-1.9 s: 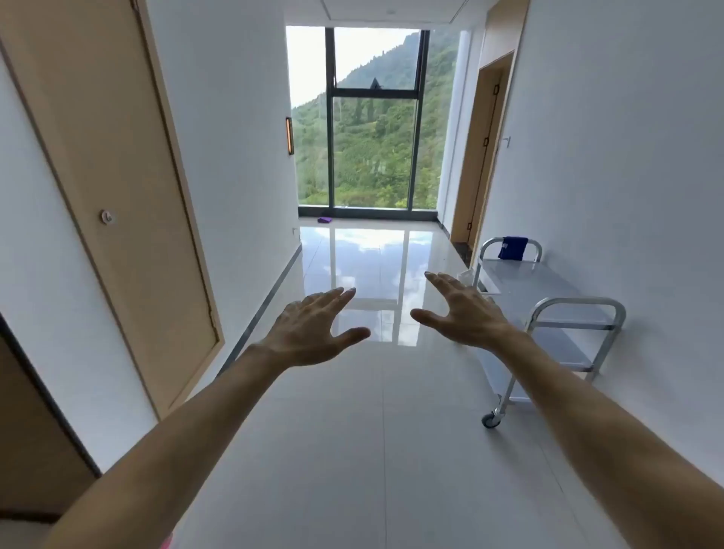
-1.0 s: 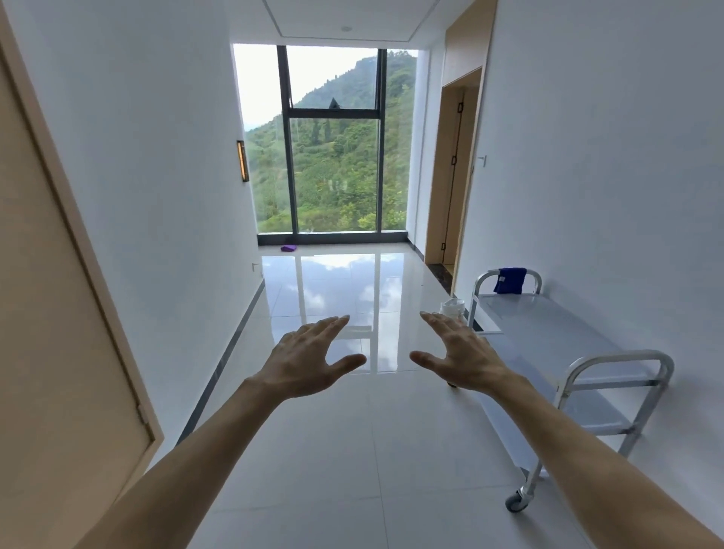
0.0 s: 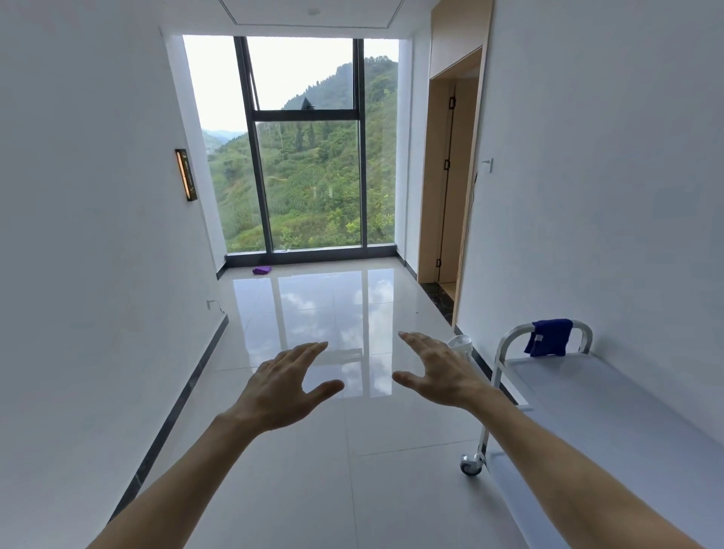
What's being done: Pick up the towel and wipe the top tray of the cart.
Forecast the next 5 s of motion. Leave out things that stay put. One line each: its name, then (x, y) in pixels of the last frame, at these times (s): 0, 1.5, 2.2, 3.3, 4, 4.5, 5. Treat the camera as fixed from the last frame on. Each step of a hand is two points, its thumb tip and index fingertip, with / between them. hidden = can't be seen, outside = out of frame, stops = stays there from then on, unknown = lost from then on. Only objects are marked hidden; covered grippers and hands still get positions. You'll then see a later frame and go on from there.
blue towel: (550, 337) (550, 337) (550, 337) (560, 313) (575, 360) (570, 367) (570, 374)
left hand: (339, 382)/(327, 338) (500, 282)/(499, 280) (544, 316)/(540, 318) (550, 288)/(552, 292) (573, 331)/(578, 332) (568, 321)/(573, 323) (573, 327)/(586, 327)
right hand: (394, 372)/(402, 327) (530, 295)/(545, 291) (572, 316)/(574, 314) (574, 300)/(576, 301) (612, 360)/(619, 365) (574, 373)/(585, 379) (551, 371)/(571, 377)

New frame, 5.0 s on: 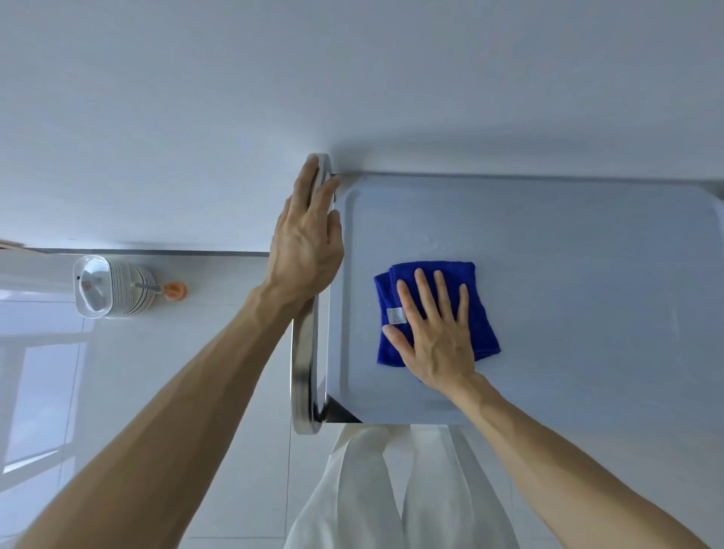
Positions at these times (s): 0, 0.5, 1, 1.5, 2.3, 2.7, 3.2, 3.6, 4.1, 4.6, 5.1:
blue towel: (433, 314) (381, 213) (382, 311) (381, 283) (381, 362) (507, 372) (509, 321) (498, 316) (488, 232) (492, 307) (504, 226)
left hand: (327, 214)/(335, 176) (319, 210)/(337, 178) (320, 210)/(337, 188) (319, 211)/(339, 190) (322, 211)/(335, 191) (374, 250)/(396, 213) (415, 310)/(408, 280) stops
right hand: (391, 325)/(405, 286) (345, 212)/(346, 189) (343, 319)/(345, 281) (342, 285)/(349, 253) (344, 372)/(344, 333) (464, 371)/(470, 333) (468, 314)/(468, 282) (457, 312)/(461, 279) (448, 227)/(451, 196) (450, 303)/(453, 271) (468, 220)/(469, 188)

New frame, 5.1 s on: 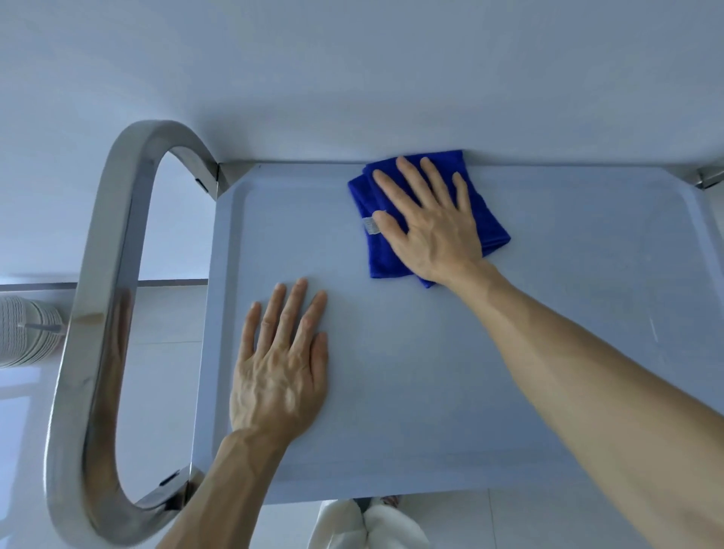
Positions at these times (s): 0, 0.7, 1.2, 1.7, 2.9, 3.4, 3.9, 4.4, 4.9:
blue towel: (425, 215) (508, 216) (529, 306) (523, 293) (622, 428) (561, 429) (668, 404) (598, 257) (614, 319)
left hand: (315, 334)/(312, 294) (423, 299)/(416, 261) (432, 302)/(416, 264) (431, 301)/(418, 263) (434, 301)/(423, 263) (440, 300)/(424, 261) (520, 301)/(513, 257) (516, 299)/(502, 259) (513, 299)/(500, 259)
right hand: (386, 214)/(387, 175) (468, 206)/(475, 167) (483, 298)/(487, 256) (479, 285)/(483, 245) (572, 426)/(565, 376) (514, 432)/(508, 380) (617, 388)/(623, 342) (555, 247)/(563, 209) (564, 310)/(568, 268)

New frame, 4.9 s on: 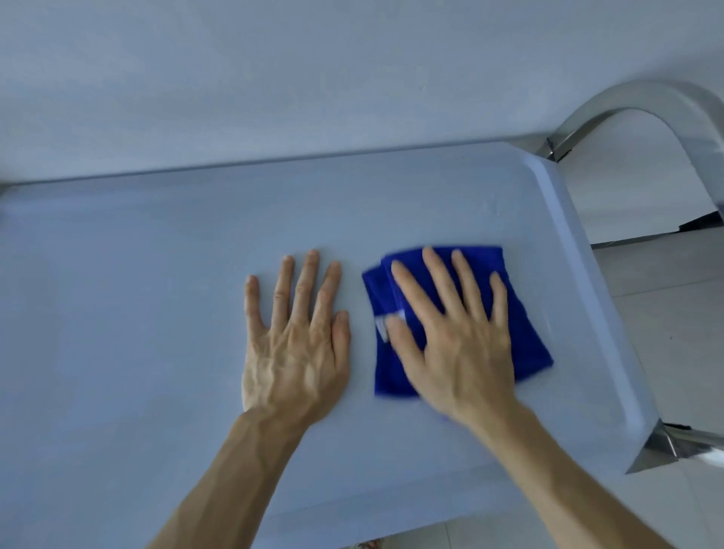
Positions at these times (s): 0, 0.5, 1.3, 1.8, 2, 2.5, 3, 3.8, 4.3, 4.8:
blue towel: (452, 320) (452, 198) (530, 198) (536, 233) (570, 350) (546, 267) (536, 442) (603, 433) (607, 446) (603, 470)
left hand: (336, 312)/(326, 266) (336, 313)/(325, 267) (336, 315)/(326, 270) (454, 296)/(434, 249) (456, 298)/(436, 249) (460, 298)/(440, 247) (459, 298)/(437, 247) (437, 355)/(441, 325) (277, 517)/(288, 449) (287, 521)/(296, 455)
right hand: (397, 317)/(402, 266) (408, 196)/(410, 151) (488, 190)/(498, 149) (498, 227)/(506, 184) (524, 344)/(533, 292) (506, 267)/(513, 218) (484, 445)/(495, 386) (571, 432)/(570, 384) (574, 439)/(574, 384) (613, 469)/(584, 425)

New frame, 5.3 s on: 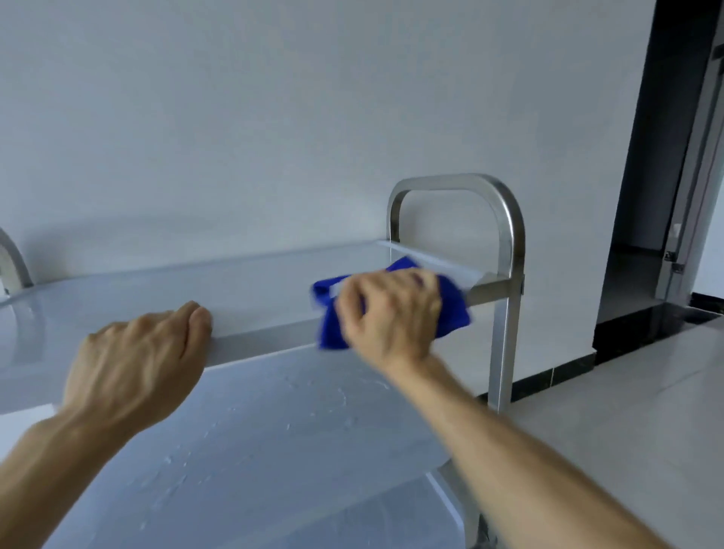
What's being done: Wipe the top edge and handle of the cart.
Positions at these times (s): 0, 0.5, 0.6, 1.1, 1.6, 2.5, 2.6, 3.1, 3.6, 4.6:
blue towel: (391, 303) (462, 292) (455, 288) (281, 332) (228, 349) outside (87, 378) outside outside outside
left hand: (201, 314)/(194, 333) (195, 313)/(191, 327) (196, 313)/(189, 331) (146, 285)/(186, 273) (151, 307)/(181, 295) (65, 337)/(61, 377) (172, 327)/(165, 356) (18, 362)/(34, 369) outside outside
right hand: (361, 280)/(364, 302) (445, 265)/(441, 281) (437, 265)/(436, 290) (222, 298)/(246, 331) (331, 255)/(331, 281) (330, 271)/(336, 297) (331, 271)/(336, 296) (326, 274)/(339, 297) (73, 304)/(108, 331) outside/(70, 369)

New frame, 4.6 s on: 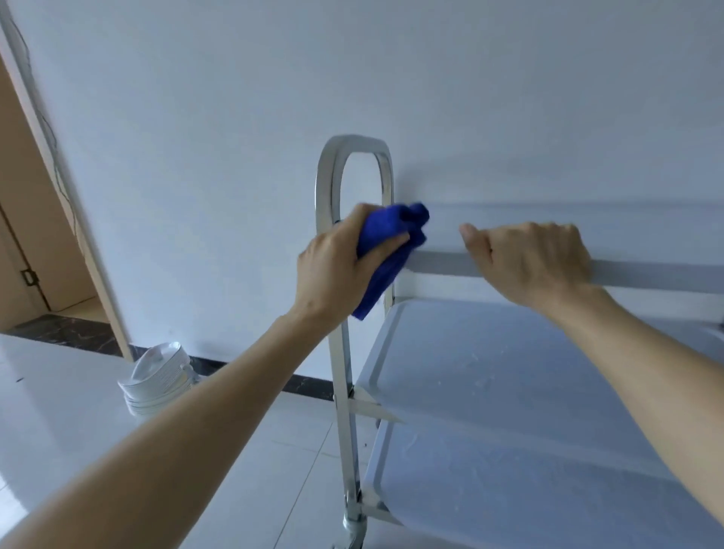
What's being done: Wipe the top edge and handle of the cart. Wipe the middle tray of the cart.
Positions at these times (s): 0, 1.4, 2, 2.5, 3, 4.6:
blue towel: (382, 249) (340, 327) (346, 364) (344, 342) (336, 362) (403, 391)
left hand: (403, 230)/(390, 219) (358, 298)/(329, 293) (360, 343)/(335, 330) (358, 322)/(326, 310) (339, 354)/(321, 327) (441, 393)/(429, 366)
right hand: (468, 221)/(493, 257) (392, 244)/(439, 259) (393, 239)/(440, 257) (396, 243)/(439, 258) (401, 239)/(421, 245) (492, 393)/(494, 370)

